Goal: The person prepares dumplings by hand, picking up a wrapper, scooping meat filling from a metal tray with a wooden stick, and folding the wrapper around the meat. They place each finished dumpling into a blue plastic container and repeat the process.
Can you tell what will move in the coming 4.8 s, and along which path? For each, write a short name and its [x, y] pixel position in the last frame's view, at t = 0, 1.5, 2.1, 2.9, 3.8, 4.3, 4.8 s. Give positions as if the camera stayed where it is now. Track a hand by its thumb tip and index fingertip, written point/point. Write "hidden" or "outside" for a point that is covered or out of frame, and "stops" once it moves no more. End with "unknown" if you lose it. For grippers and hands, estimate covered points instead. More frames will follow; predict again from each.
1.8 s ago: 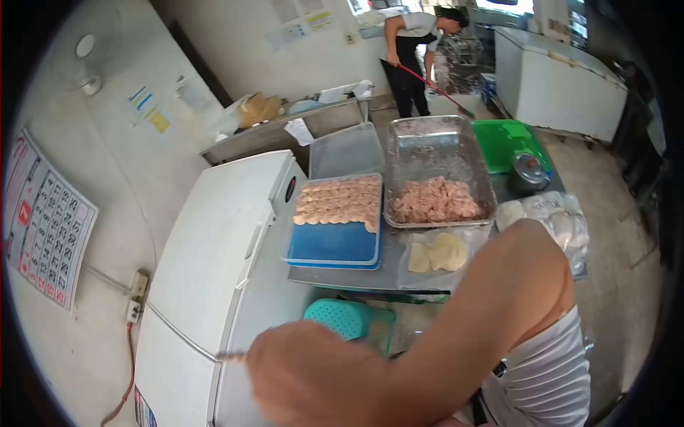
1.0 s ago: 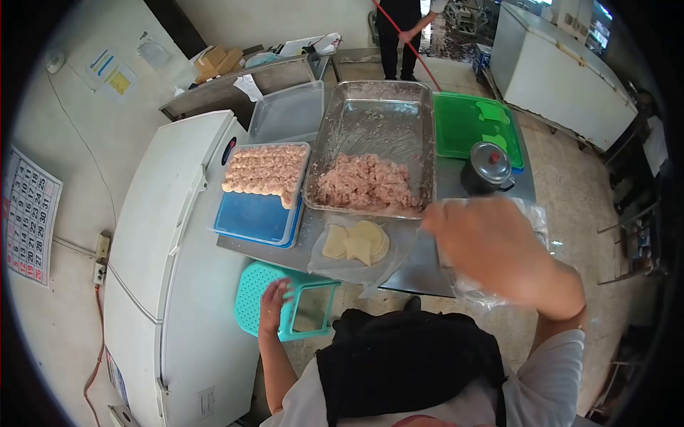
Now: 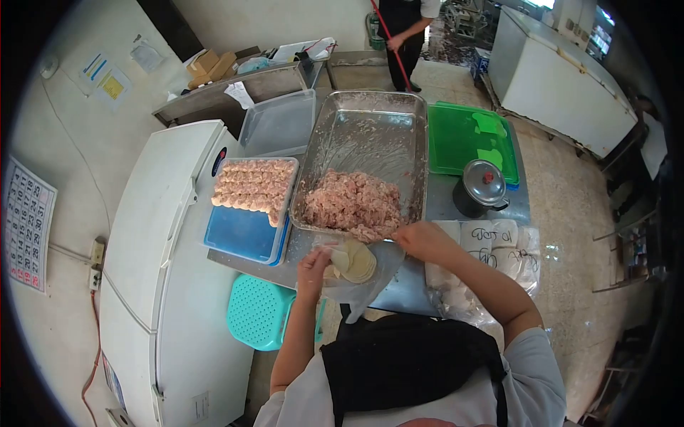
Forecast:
wooden spreading stick: [383, 235] [371, 196] [347, 199] [385, 227] [355, 216] [368, 235] [325, 298]
dumpling wrapper with meat filling: [338, 257] [354, 194] [322, 203] [318, 211] [332, 213] [331, 224] [294, 316]
left hand: [327, 252]/[334, 248] [329, 182]/[349, 172] [293, 185]/[327, 175] [331, 224]/[313, 182] [348, 220]/[343, 205] [345, 241]/[346, 216] [317, 321]/[306, 305]
right hand: [402, 239]/[407, 241] [386, 206]/[380, 213] [391, 223]/[387, 206] [401, 227]/[405, 240] [383, 229]/[382, 218] [395, 241]/[389, 229] [363, 300]/[353, 289]

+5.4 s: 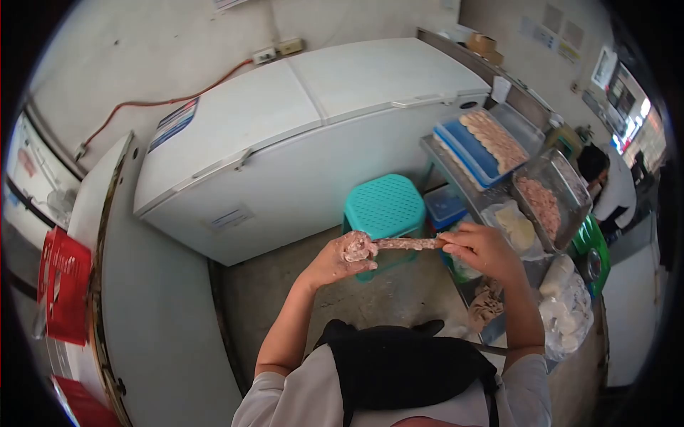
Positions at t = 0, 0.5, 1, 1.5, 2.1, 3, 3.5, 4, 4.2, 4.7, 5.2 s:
wooden spreading stick: [408, 243] [296, 304] [355, 378] outside outside outside outside [536, 419] [562, 383] [611, 337] [623, 283]
dumpling wrapper with meat filling: [356, 248] [276, 298] [305, 378] outside outside outside outside outside outside outside outside
left hand: [375, 268]/[371, 247] [293, 313]/[287, 299] [332, 394]/[320, 375] outside outside outside outside outside outside outside outside
right hand: [447, 250]/[441, 238] [339, 304]/[332, 291] [402, 384]/[396, 367] outside/[394, 426] outside outside outside [548, 423]/[547, 414] [570, 392]/[570, 382] [619, 342]/[618, 334] [631, 287]/[628, 280]

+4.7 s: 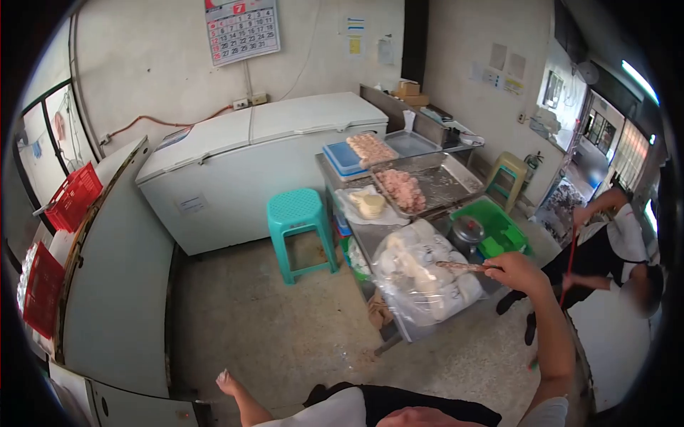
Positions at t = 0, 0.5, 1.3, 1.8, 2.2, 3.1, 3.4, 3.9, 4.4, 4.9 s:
wooden spreading stick: [466, 266] [495, 223] [557, 175] [565, 161] [571, 155] [527, 136] [511, 137] [498, 125] [489, 125] [479, 125]
dumpling wrapper with meat filling: [222, 377] [253, 387] [449, 269] [513, 204] [532, 192] [516, 143] [502, 141] [491, 136] [478, 137] [446, 137]
left hand: [224, 373]/[225, 372] [256, 384]/[251, 382] [451, 258]/[440, 262] [512, 205]/[509, 201] [532, 190]/[526, 189] [521, 147]/[517, 144] [509, 143]/[503, 142] [496, 136]/[490, 137] [482, 138]/[474, 136] [449, 137]/[441, 134]
right hand: [489, 274]/[487, 267] [515, 226]/[510, 223] [570, 184]/[567, 182] [572, 172]/[571, 169] [577, 165]/[576, 164] [535, 137]/[533, 136] [519, 136]/[516, 136] [504, 124]/[500, 123] [497, 125]/[493, 125] [488, 125]/[486, 128]

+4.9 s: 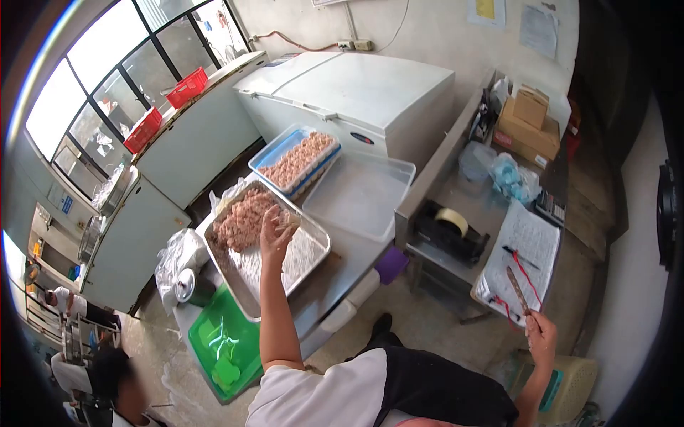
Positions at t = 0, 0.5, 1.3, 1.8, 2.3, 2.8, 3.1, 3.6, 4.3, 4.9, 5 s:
wooden spreading stick: [518, 291] [480, 222] [453, 202] [463, 209] [372, 245] [364, 262] [346, 251] [333, 244] [341, 240] stops
dumpling wrapper with meat filling: [283, 219] [288, 137] [306, 136] hidden hidden hidden hidden hidden hidden hidden hidden
left hand: [295, 225]/[278, 207] [294, 137]/[283, 125] [306, 136]/[305, 122] [287, 170]/[287, 155] [276, 277]/[272, 266] [237, 240]/[236, 238] [216, 210]/[217, 209] [225, 207]/[223, 209] [218, 205]/[219, 206] [254, 188]/[249, 183] [255, 185]/[252, 181]
right hand: [530, 318]/[526, 316] [490, 244]/[487, 248] [457, 216]/[459, 221] [472, 229]/[472, 231] [402, 248]/[404, 253] [395, 266]/[396, 270] [374, 259]/[374, 264] [352, 250]/[354, 251] [356, 252]/[360, 253] [359, 258]/[363, 259] [359, 256]/[364, 261]

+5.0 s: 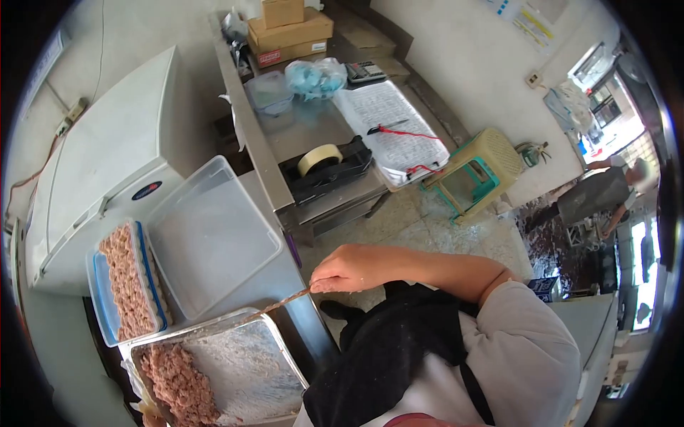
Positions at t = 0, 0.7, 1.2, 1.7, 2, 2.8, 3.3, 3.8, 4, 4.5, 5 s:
wooden spreading stick: [280, 303] [270, 305] [375, 199] [448, 129] [457, 133] [464, 191] [470, 183] [480, 159] [477, 157] [478, 166] [495, 164]
small stack of round dumpling wrappers: [161, 410] [187, 422] [406, 239] [461, 173] [465, 172] [465, 226] [468, 215] [480, 198] [484, 196] [482, 204] [483, 212]
left hand: [136, 354]/[129, 353] outside/[168, 422] [399, 245]/[390, 229] [449, 176]/[445, 170] [450, 176]/[450, 173] [462, 225]/[460, 223] [463, 214]/[460, 202] [470, 206]/[459, 187] [494, 209]/[479, 195] [482, 213]/[476, 209] [472, 216]/[473, 213]
right hand: [319, 291]/[320, 286] [318, 300]/[312, 298] [421, 228]/[402, 224] [475, 159]/[459, 160] [482, 164]/[471, 166] [478, 221]/[467, 220] [477, 212]/[469, 214] [484, 195]/[477, 195] [484, 193]/[477, 192] [491, 200]/[482, 201] [508, 200]/[501, 202]

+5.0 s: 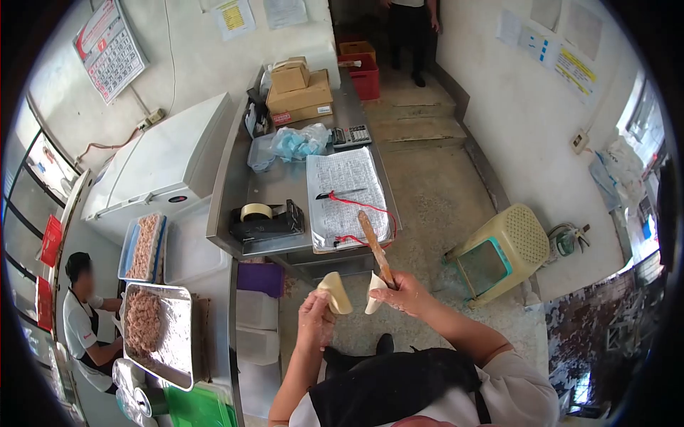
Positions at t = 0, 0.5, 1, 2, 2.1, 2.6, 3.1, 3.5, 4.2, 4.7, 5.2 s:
wooden spreading stick: [375, 248] [311, 283] [243, 337] [240, 315] [240, 306] [218, 323] [182, 334] [162, 311] [151, 306] [153, 332] [165, 376]
small stack of round dumpling wrappers: [336, 294] [308, 333] [250, 379] [255, 360] [254, 353] [242, 356] [196, 369] [147, 367] [159, 334] [172, 358] [189, 385]
left hand: [326, 293]/[331, 292] [297, 334]/[307, 334] [241, 380]/[244, 380] [241, 356]/[250, 347] [242, 352]/[248, 343] [241, 355]/[238, 350] [191, 370]/[189, 369] [147, 366]/[142, 364] [161, 339]/[157, 334] [168, 359]/[165, 359] [183, 390]/[185, 386]
right hand: [372, 293]/[375, 292] [306, 331]/[309, 326] [247, 380]/[251, 364] [255, 356]/[259, 346] [256, 347]/[259, 338] [240, 354]/[237, 343] [203, 358]/[203, 354] [174, 333]/[177, 333] [161, 313]/[166, 316] [166, 332]/[171, 335] [177, 370]/[181, 374]

